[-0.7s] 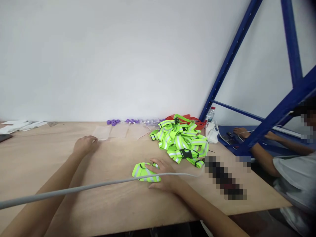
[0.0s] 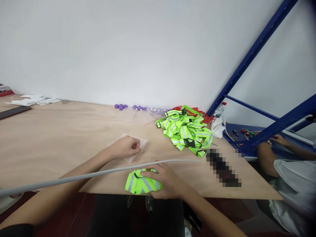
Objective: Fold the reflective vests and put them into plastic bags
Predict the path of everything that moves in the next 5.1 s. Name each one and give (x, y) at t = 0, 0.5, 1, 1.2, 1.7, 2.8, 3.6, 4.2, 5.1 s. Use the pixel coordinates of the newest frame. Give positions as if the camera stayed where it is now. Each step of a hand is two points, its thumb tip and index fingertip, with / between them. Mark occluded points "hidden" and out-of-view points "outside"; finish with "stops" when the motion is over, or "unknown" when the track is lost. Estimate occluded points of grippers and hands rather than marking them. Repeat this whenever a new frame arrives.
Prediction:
folded neon reflective vest: (142, 182) (132, 200) (139, 212) (141, 220) (154, 200) (154, 159) (154, 154) (156, 157) (148, 152)
clear zip bag: (129, 148) (145, 159) (149, 170) (152, 182) (155, 163) (137, 152) (140, 149) (138, 149) (134, 147)
left hand: (138, 149)/(134, 151) (149, 154)/(141, 155) (135, 197)/(160, 158) (139, 205)/(171, 171) (153, 179)/(171, 157) (146, 167)/(158, 143) (152, 166)/(156, 145) (152, 164)/(154, 145) (148, 160)/(152, 141)
right hand: (151, 194)/(140, 175) (144, 210)/(129, 192) (152, 223)/(137, 204) (150, 232)/(141, 225) (167, 212)/(150, 193) (156, 164)/(150, 150) (153, 155)/(156, 145) (162, 166)/(158, 150) (153, 160)/(151, 150)

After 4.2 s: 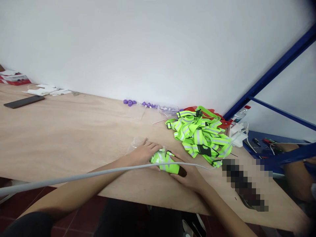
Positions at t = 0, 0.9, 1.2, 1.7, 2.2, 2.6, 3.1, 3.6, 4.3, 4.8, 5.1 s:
folded neon reflective vest: (165, 162) (157, 157) (156, 158) (153, 154) (141, 151) (142, 152) (140, 152) (141, 152) stops
clear zip bag: (147, 153) (143, 151) (143, 151) (145, 151) (142, 151) (143, 152) (142, 153) (143, 152) (140, 153) (140, 153) (142, 152)
left hand: (161, 171)/(164, 149) (156, 166)/(162, 145) (157, 168)/(164, 147) (158, 166)/(164, 146) (158, 168)/(165, 149) (155, 168)/(160, 146) (159, 171)/(164, 153) (156, 171)/(160, 144) (160, 165)/(160, 146) (162, 176)/(160, 148) (160, 174)/(163, 151)
right hand: (172, 173)/(168, 155) (162, 166)/(160, 155) (162, 168)/(159, 157) (161, 163)/(163, 161) (157, 173)/(154, 164) (159, 172)/(153, 164) (156, 179)/(151, 164) (160, 166)/(160, 165) (161, 164)/(157, 165) (164, 159)/(158, 156) (167, 155)/(163, 144)

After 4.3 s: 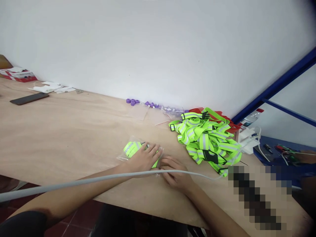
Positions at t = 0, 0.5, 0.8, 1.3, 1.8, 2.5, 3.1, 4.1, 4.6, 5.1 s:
folded neon reflective vest: (141, 155) (141, 154) (143, 153) (146, 152) (153, 152) (158, 160) (156, 169) (152, 180) stops
clear zip bag: (141, 156) (141, 156) (143, 155) (146, 154) (153, 152) (158, 158) (156, 167) (152, 178) stops
left hand: (161, 170)/(162, 150) (164, 182)/(163, 151) (161, 181)/(165, 155) (155, 153)/(152, 154) (157, 169)/(170, 155) (155, 135)/(159, 140) (158, 139)/(161, 145) unknown
right hand: (163, 169)/(158, 170) (166, 164)/(160, 160) (170, 159)/(166, 147) (168, 156)/(160, 151) (172, 150)/(171, 153) (173, 142)/(166, 141) (170, 142)/(169, 150) (159, 152)/(160, 155) (159, 154)/(160, 157) (157, 156)/(158, 160)

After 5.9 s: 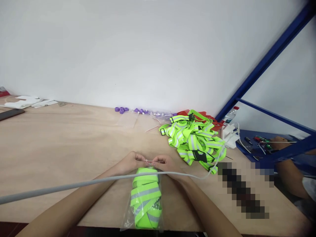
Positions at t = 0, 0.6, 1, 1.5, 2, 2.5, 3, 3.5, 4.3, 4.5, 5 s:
folded neon reflective vest: (146, 198) (146, 198) (146, 200) (146, 201) (146, 201) (147, 203) (146, 203) (147, 203) (146, 187) (146, 183) (148, 177)
clear zip bag: (145, 196) (145, 196) (145, 197) (144, 199) (145, 200) (145, 201) (145, 201) (146, 201) (145, 183) (145, 180) (147, 173)
left hand: (152, 164)/(148, 168) (152, 165)/(148, 168) (153, 166)/(148, 170) (153, 165)/(148, 170) (153, 166)/(148, 171) (154, 167)/(149, 170) (153, 167)/(149, 170) (154, 169)/(149, 171) (150, 155)/(148, 157) (148, 152)/(145, 155) (144, 147)/(139, 151)
right hand: (150, 163)/(151, 167) (149, 164)/(152, 169) (148, 165)/(152, 170) (149, 166)/(149, 170) (148, 167)/(150, 171) (149, 167)/(151, 172) (149, 167)/(150, 170) (148, 168)/(150, 171) (155, 156)/(156, 161) (156, 155)/(158, 160) (161, 150)/(162, 156)

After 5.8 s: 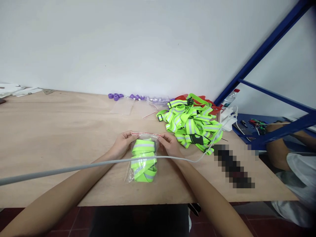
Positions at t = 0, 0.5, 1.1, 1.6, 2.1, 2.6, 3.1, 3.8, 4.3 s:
folded neon reflective vest: (144, 161) (145, 164) (115, 129) (100, 133) (95, 119) (93, 109) (99, 103) stops
clear zip bag: (144, 158) (144, 162) (115, 127) (101, 136) (96, 119) (94, 109) (99, 104) stops
left hand: (141, 134)/(138, 138) (144, 138)/(145, 139) (107, 115)/(105, 117) (104, 133)/(103, 128) (94, 129)/(95, 123) (90, 121)/(91, 121) (108, 119)/(109, 109) (121, 127)/(123, 118) (121, 124)/(119, 125)
right hand: (157, 136)/(159, 142) (155, 140)/(158, 144) (158, 134)/(154, 139) (155, 136)/(154, 141) (154, 138)/(155, 144) (154, 138)/(155, 144) (154, 138)/(155, 144) (182, 125)/(183, 122) (187, 140)/(188, 133)

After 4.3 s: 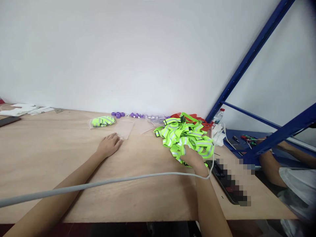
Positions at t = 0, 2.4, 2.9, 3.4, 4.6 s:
clear zip bag: (123, 130) (130, 145) stops
neon reflective strap vest with black buckles: (185, 153) hidden hidden (110, 160) (126, 165)
right hand: (182, 155)/(183, 148) (170, 145)/(173, 136) (173, 148)/(172, 154) (172, 152)/(169, 142) unknown

